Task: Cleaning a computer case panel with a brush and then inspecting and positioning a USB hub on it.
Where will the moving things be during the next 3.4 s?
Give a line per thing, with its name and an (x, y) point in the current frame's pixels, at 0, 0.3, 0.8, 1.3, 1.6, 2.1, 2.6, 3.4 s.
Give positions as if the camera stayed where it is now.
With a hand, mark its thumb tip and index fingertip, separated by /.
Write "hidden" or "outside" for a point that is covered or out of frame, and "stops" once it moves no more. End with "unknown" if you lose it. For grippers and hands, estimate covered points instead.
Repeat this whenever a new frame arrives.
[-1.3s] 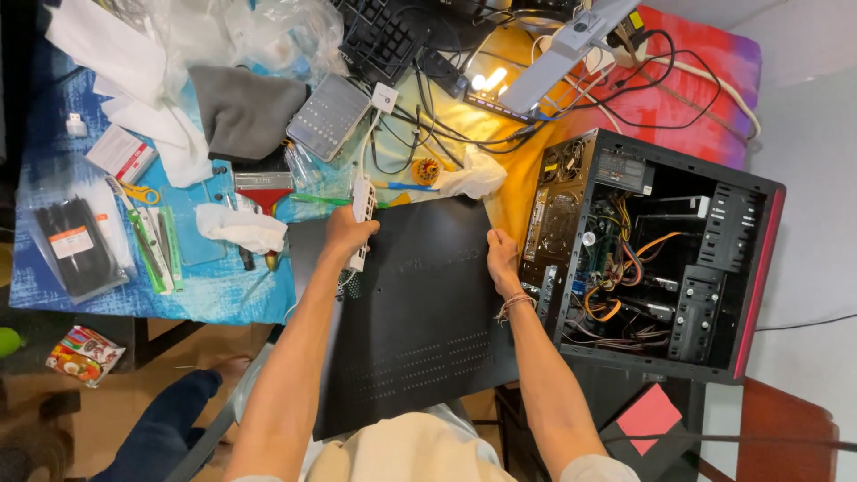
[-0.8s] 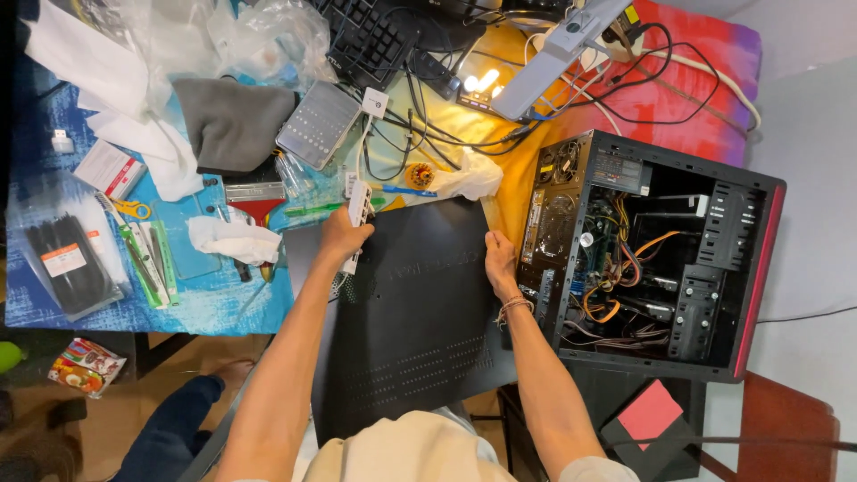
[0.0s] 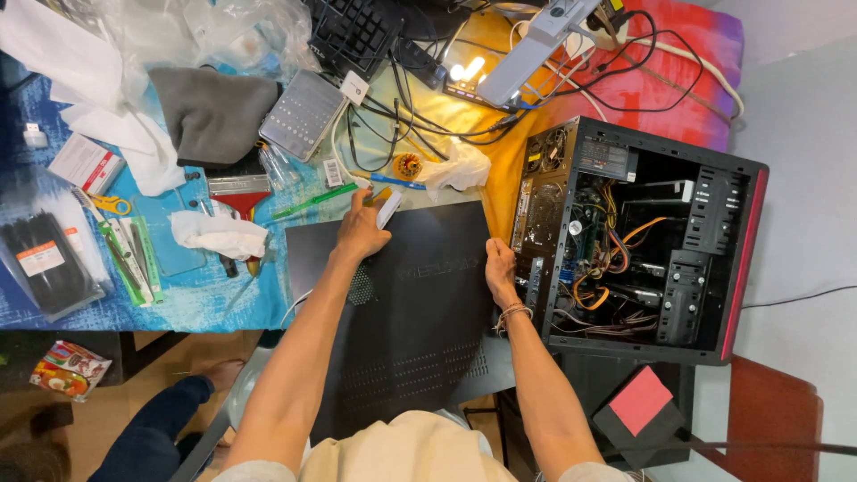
black computer case side panel: (402, 311) (399, 308) (398, 310) (398, 286) (400, 296) (394, 299) (394, 289) (380, 279)
white USB hub: (383, 216) (379, 214) (389, 215) (379, 210) (376, 220) (373, 217) (368, 212) (338, 245)
small yellow-handled brush: (378, 198) (373, 198) (374, 195) (355, 199) (368, 205) (362, 200) (353, 202) (353, 204)
left hand: (381, 236)/(380, 203) (377, 235)/(372, 207) (379, 236)/(378, 208) (375, 234)/(371, 202) (373, 246)/(373, 215) (372, 239)/(368, 209) (370, 235)/(363, 204) (353, 247)/(334, 227)
right hand: (492, 243)/(482, 250) (494, 243)/(484, 249) (491, 243)/(482, 252) (494, 227)/(486, 238) (494, 230)/(485, 241) (484, 226)/(475, 236) (486, 222)/(477, 230) (376, 221)/(379, 227)

